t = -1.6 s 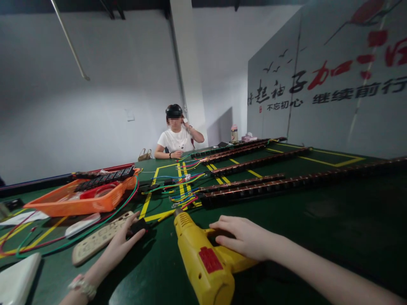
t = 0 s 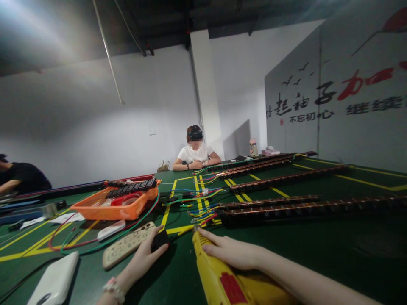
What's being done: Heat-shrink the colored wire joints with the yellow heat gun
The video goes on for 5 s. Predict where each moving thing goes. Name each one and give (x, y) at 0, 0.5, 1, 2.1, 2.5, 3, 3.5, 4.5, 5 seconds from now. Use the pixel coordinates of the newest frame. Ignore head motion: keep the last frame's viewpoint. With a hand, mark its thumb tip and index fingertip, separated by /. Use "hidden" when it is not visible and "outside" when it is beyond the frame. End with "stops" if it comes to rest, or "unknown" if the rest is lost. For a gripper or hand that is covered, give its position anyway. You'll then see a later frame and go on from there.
yellow heat gun: (218, 276) (195, 288) (199, 296) (219, 297) (227, 294) outside outside outside outside
left hand: (166, 242)/(165, 226) (166, 242)/(165, 222) (165, 241)/(165, 225) (167, 248)/(168, 225) (168, 243)/(168, 228) (171, 242)/(170, 229) (171, 242)/(171, 228) (171, 244)/(169, 232) (171, 243)/(169, 233)
right hand: (204, 245)/(202, 228) (179, 259)/(178, 237) (196, 255)/(178, 240) (222, 271)/(197, 236) (229, 269)/(205, 233) (215, 285)/(186, 242) (212, 288)/(183, 245) (212, 287)/(186, 247) (212, 285)/(186, 247)

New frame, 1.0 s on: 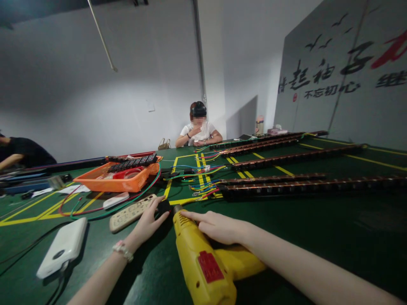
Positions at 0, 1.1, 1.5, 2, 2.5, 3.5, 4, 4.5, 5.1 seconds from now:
yellow heat gun: (201, 257) (219, 258) (227, 256) (208, 270) (203, 272) (204, 273) (206, 272) (232, 266) (235, 263)
left hand: (168, 211)/(168, 198) (171, 217)/(171, 198) (171, 213)/(171, 200) (175, 212)/(173, 201) (174, 212)/(174, 201) (174, 214)/(173, 204) (174, 213)/(172, 205) (178, 216)/(173, 204) (179, 217)/(171, 200)
right hand: (199, 224)/(182, 210) (223, 238)/(200, 207) (230, 236)/(207, 205) (216, 248)/(189, 213) (213, 251)/(186, 215) (213, 250)/(189, 217) (213, 249)/(189, 217) (232, 243)/(210, 210) (237, 240)/(209, 209)

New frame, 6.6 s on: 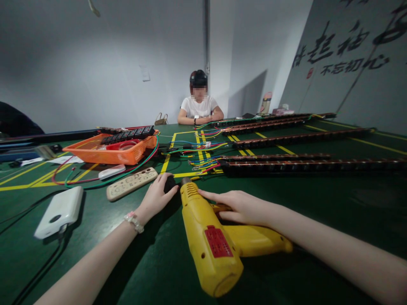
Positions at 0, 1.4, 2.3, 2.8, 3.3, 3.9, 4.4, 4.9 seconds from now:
yellow heat gun: (208, 236) (232, 228) (202, 234) (208, 235) (229, 227) (202, 228) stops
right hand: (219, 215)/(199, 191) (241, 209)/(221, 185) (215, 214)/(196, 190) (221, 215)/(202, 190) (241, 209)/(221, 186) (217, 210)/(197, 187) (213, 212)/(195, 187) (215, 212)/(196, 188)

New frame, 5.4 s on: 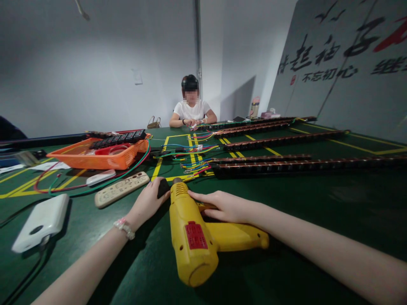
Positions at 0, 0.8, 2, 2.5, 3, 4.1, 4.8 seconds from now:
yellow heat gun: (191, 232) (218, 223) (217, 221) (219, 219) (217, 221) stops
black connector block with green-sleeved wires: (157, 154) (157, 154) (157, 154) (157, 154) (157, 154) (170, 155) (168, 156)
left hand: (170, 192)/(166, 181) (172, 192)/(167, 181) (171, 193)/(166, 181) (167, 188)/(163, 173) (169, 171)/(171, 166) (172, 160)/(167, 154) (165, 159)/(164, 154)
right hand: (206, 213)/(188, 191) (229, 206)/(212, 185) (227, 205)/(210, 184) (232, 203)/(215, 182) stops

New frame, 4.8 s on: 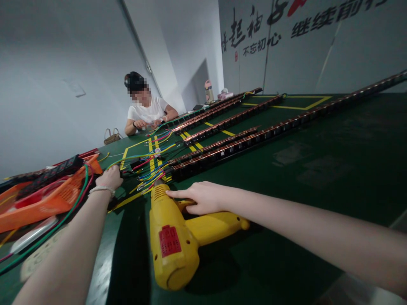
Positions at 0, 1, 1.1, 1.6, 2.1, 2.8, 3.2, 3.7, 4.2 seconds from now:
yellow heat gun: (172, 236) (173, 235) (172, 234) (174, 231) (169, 237) (144, 267) (131, 279) (136, 276) (160, 255)
black connector block with green-sleeved wires: (125, 173) (115, 182) (115, 184) (107, 208) (105, 224) (101, 223) (100, 223) (96, 226) (95, 226)
left hand: (120, 178)/(119, 172) (111, 180)/(112, 178) (110, 180)/(111, 178) (113, 208)/(112, 201) (119, 222)/(118, 212) (117, 219)/(118, 209) stops
right hand: (187, 209)/(165, 193) (187, 208)/(165, 192) (187, 209)/(165, 192) (182, 204)/(167, 188) (169, 229)/(164, 195) outside/(136, 227) outside/(121, 240) outside/(124, 239) (192, 290)/(146, 224)

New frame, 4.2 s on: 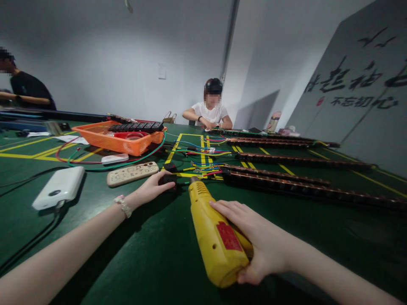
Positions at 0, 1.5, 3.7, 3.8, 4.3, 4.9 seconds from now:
yellow heat gun: (217, 235) (208, 236) hidden (227, 240) (213, 241) (210, 242)
left hand: (176, 184)/(175, 177) (177, 181)/(176, 175) (243, 249)/(257, 245) (207, 195)/(218, 186) (174, 183)/(172, 172) (181, 189)/(175, 179)
right hand: (242, 283)/(211, 203) (233, 286)/(204, 204) unknown

